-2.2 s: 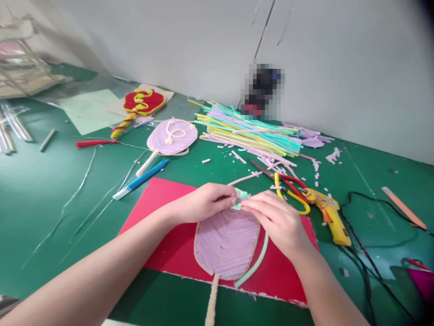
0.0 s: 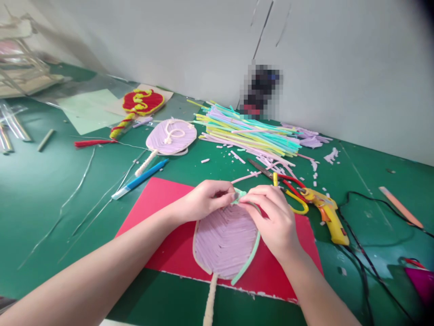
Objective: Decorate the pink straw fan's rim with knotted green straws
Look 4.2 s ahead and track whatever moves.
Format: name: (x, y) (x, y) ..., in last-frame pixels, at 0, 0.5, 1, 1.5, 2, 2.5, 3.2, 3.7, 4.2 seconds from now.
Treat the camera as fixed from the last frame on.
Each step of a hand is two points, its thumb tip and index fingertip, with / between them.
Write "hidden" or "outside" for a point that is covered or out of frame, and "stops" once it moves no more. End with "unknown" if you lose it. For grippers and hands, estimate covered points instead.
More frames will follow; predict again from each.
mint green bendy straw with a knotted end: (258, 233) (263, 235) (263, 242) (259, 241) (260, 255) (260, 255) (263, 247) (257, 230) (261, 226)
left hand: (238, 196)/(229, 206) (238, 202)/(227, 212) (235, 213)/(229, 220) (236, 211)/(222, 221) (236, 222)/(231, 231) (237, 223)/(232, 230) (237, 214)/(229, 223) (236, 188)/(230, 204) (238, 191)/(234, 198)
right hand: (245, 203)/(240, 202) (244, 206)/(241, 209) (240, 213)/(238, 220) (239, 215)/(238, 219) (235, 221)/(237, 229) (235, 221)/(236, 229) (235, 213)/(235, 219) (235, 199)/(238, 198) (244, 191)/(241, 192)

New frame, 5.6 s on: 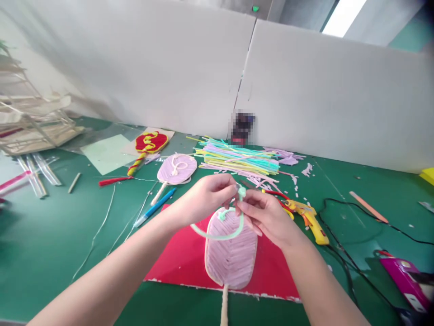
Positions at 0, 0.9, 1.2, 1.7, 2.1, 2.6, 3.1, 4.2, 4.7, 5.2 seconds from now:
mint green bendy straw with a knotted end: (234, 235) (222, 234) (221, 225) (222, 215) (225, 213) (222, 221) (221, 227) (220, 234) stops
left hand: (236, 189)/(233, 200) (225, 206)/(225, 211) (226, 210)/(231, 207) (229, 213)/(230, 212) (229, 211)/(229, 213) (231, 209)/(227, 212) (229, 214)/(229, 216) (228, 215)/(229, 218) stops
right hand: (238, 203)/(238, 207) (234, 210)/(232, 213) (235, 207)/(233, 208) (236, 207)/(235, 211) (236, 207)/(236, 211) (233, 215)/(233, 208) (234, 217)/(234, 210) (235, 221)/(235, 214) stops

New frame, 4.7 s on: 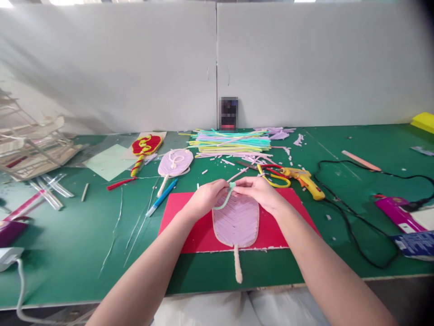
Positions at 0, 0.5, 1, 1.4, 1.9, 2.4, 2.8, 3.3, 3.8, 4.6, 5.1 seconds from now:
mint green bendy straw with a knotted end: (222, 206) (223, 208) (223, 210) (223, 209) (227, 211) (228, 220) (228, 218) (226, 214) (227, 213) (231, 182) (228, 204)
left hand: (227, 190)/(230, 191) (228, 191)/(231, 192) (228, 191)/(229, 194) (228, 189)/(229, 192) (231, 192)/(235, 191) (232, 195)/(235, 197) (231, 195)/(234, 195) (232, 193)/(232, 193) (232, 188)/(230, 191) (232, 192)/(236, 194) (226, 206)/(231, 206)
right hand: (233, 190)/(233, 186) (234, 190)/(234, 186) (234, 192)/(234, 189) (234, 191)/(235, 187) (239, 193)/(239, 187) (239, 198)/(238, 191) (238, 196)/(239, 190) (235, 192)/(235, 188) (231, 185)/(233, 191) (235, 176)/(236, 184) (235, 203)/(234, 208)

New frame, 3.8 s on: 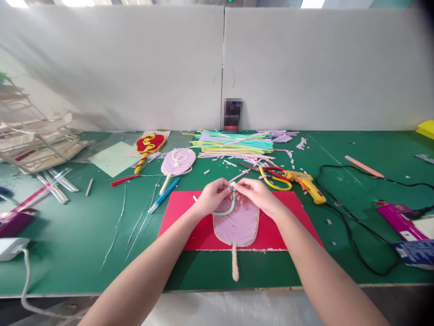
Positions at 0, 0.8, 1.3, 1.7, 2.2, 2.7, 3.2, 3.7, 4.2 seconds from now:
mint green bendy straw with a knotted end: (227, 213) (233, 183) (229, 204) (229, 207) (229, 208) (231, 206) (230, 206) stops
left hand: (234, 188)/(231, 192) (233, 193)/(237, 195) (227, 206)/(232, 206) (231, 212)/(232, 214) (230, 214)/(232, 214) (234, 216)/(237, 216) (233, 215)/(234, 215) (232, 213)/(234, 210) (231, 212)/(232, 214)
right hand: (233, 186)/(234, 191) (237, 177)/(238, 184) (236, 203)/(235, 208) (237, 210)/(235, 213) (238, 210)/(236, 213) (241, 209)/(241, 214) (240, 211)/(241, 215) (241, 211)/(242, 217) (240, 214)/(240, 219)

